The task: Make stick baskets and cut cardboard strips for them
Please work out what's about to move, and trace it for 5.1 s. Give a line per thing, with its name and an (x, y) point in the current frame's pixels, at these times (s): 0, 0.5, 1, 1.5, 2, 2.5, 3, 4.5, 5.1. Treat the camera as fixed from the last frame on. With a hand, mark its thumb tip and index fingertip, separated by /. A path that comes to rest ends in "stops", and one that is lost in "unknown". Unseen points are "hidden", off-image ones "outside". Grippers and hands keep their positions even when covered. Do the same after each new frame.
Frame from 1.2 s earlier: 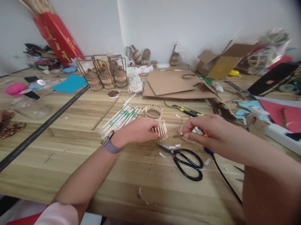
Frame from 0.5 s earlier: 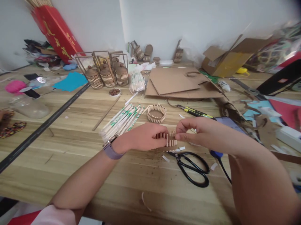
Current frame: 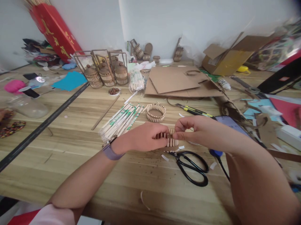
round stick basket with cardboard base: (168, 139) (168, 142) (168, 142) (167, 136) (167, 136) (165, 137) (166, 136) (163, 135) (163, 137)
long brown cardboard strip: hidden hidden hidden (173, 135) (171, 136) (171, 138) (176, 137) (179, 135) (174, 137)
left hand: (166, 141)/(165, 143) (166, 142)/(166, 144) (168, 141)/(165, 144) (169, 134)/(160, 142) (167, 135)/(160, 141) (168, 137)/(162, 143) stops
right hand: (173, 134)/(181, 139) (171, 135)/(180, 139) (171, 134)/(181, 139) (178, 132)/(177, 133) (177, 133)/(175, 138) (175, 137)/(173, 135) (184, 137)/(181, 136) (177, 136)/(176, 134) (183, 134)/(172, 131)

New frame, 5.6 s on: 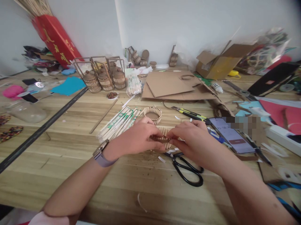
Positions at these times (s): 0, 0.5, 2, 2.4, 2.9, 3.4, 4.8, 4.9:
long brown cardboard strip: (163, 139) (171, 138) (180, 137) (172, 140) (168, 143) (167, 142) (167, 139) (167, 140)
left hand: (167, 148)/(161, 145) (164, 140)/(160, 145) (164, 145)/(161, 147) (162, 144)/(160, 148) (165, 149)/(161, 152) (165, 145)/(160, 149) (161, 141)/(155, 145) (160, 143)/(157, 147)
right hand: (173, 137)/(171, 144) (180, 136)/(173, 134) (176, 142)/(175, 136) (180, 136)/(172, 135) (177, 137)/(170, 144) (172, 137)/(171, 145) (174, 134)/(168, 136) (174, 134)/(165, 135)

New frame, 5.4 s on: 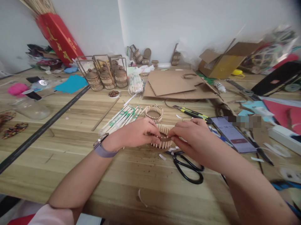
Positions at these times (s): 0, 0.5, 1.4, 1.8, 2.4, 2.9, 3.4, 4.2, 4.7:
round stick basket with cardboard base: (161, 137) (149, 120) (126, 121) (128, 123) (133, 129) (140, 135) (152, 145) (155, 148) (156, 148)
long brown cardboard strip: (166, 139) (169, 118) (140, 105) (142, 105) (148, 114) (156, 126) (165, 150) (164, 156) (160, 159)
left hand: (161, 143)/(160, 145) (150, 122)/(147, 128) (124, 122)/(126, 123) (124, 124)/(126, 127) (131, 129)/(132, 133) (139, 137)/(140, 140) (154, 153)/(153, 158) (155, 161)/(152, 164) (159, 165)/(157, 157)
right hand: (173, 136)/(171, 143) (190, 132)/(190, 133) (137, 162)/(142, 142) (144, 159)/(144, 141) (207, 155)/(199, 153) (173, 178)/(173, 154) (175, 153)/(170, 147) (169, 150)/(162, 147) (166, 154)/(163, 158)

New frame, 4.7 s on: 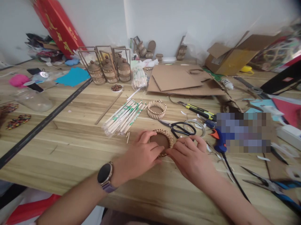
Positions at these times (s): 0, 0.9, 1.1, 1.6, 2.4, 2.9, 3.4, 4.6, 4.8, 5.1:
long brown cardboard strip: (165, 154) (175, 164) (173, 156) (167, 152) (174, 158) (171, 152) (165, 155) hidden hidden hidden
left hand: (163, 160)/(161, 152) (162, 155)/(158, 159) (162, 155)/(158, 159) (161, 156)/(158, 158) (162, 156)/(158, 159) (163, 157)/(159, 160) (160, 157)/(158, 153) (164, 156)/(162, 158) stops
right hand: (171, 150)/(168, 154) (177, 161)/(181, 156) (180, 152)/(177, 155) (174, 144)/(169, 149) (183, 157)/(183, 158) (180, 146)/(173, 145) (172, 150)/(169, 155) (170, 150)/(166, 153) stops

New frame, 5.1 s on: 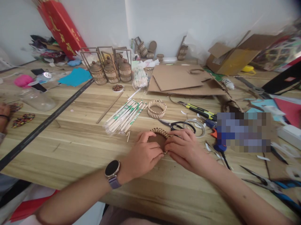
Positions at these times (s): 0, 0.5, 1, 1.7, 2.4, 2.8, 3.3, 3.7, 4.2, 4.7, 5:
round stick basket with cardboard base: (159, 141) (159, 139) (161, 133) stops
black scissors: (179, 126) (179, 126) (179, 126) (179, 126) (179, 126) (179, 126) (179, 126) (179, 126) (179, 126) (179, 129) (196, 132)
short brown cardboard strip: hidden hidden hidden hidden (210, 134) (176, 155) (168, 146) (166, 144) (168, 153) (178, 160) (174, 155)
left hand: (163, 154)/(161, 158) (157, 146)/(155, 139) (128, 132)/(129, 137) (156, 149)/(152, 153) (167, 160)/(163, 164) (171, 158)/(171, 163) (163, 153)/(161, 141) (163, 144)/(162, 145) (168, 151)/(165, 153) (177, 161)/(177, 168) (177, 158)/(173, 161)
right hand: (168, 150)/(164, 151) (168, 147)/(165, 149) (178, 150)/(170, 147) (208, 138)/(206, 143) (213, 131)/(213, 133) (182, 155)/(178, 154) (175, 146)/(172, 148) (172, 145)/(170, 146) (174, 153)/(173, 154) (184, 133)/(178, 127) (200, 143)/(197, 129)

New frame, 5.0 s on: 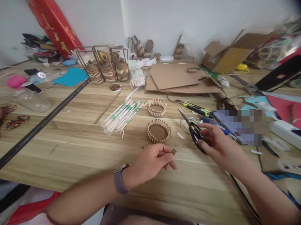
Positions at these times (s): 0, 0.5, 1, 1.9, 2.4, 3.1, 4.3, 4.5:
black scissors: (193, 129) (198, 178) (199, 180) (202, 176) stops
thin roll of white tape: (189, 125) (189, 125) (189, 125) (191, 123) (173, 131) (176, 132) (176, 156) (176, 156)
short brown cardboard strip: (173, 153) (175, 156) (175, 157) (175, 158) (166, 145) (169, 147) (172, 152) (172, 152)
left hand: (176, 155)/(172, 158) (180, 157)/(178, 162) (183, 160)/(180, 165) (171, 162)/(179, 166) (166, 146)/(171, 143) (165, 148)/(168, 151) (177, 154)/(174, 141) (176, 151)/(173, 143)
right hand: (197, 140)/(195, 127) (187, 182)/(184, 172) (190, 184)/(189, 185) (196, 129)/(196, 131) (183, 136)/(177, 133) (174, 148)/(169, 143) (174, 149)/(176, 157) (173, 150)/(175, 158)

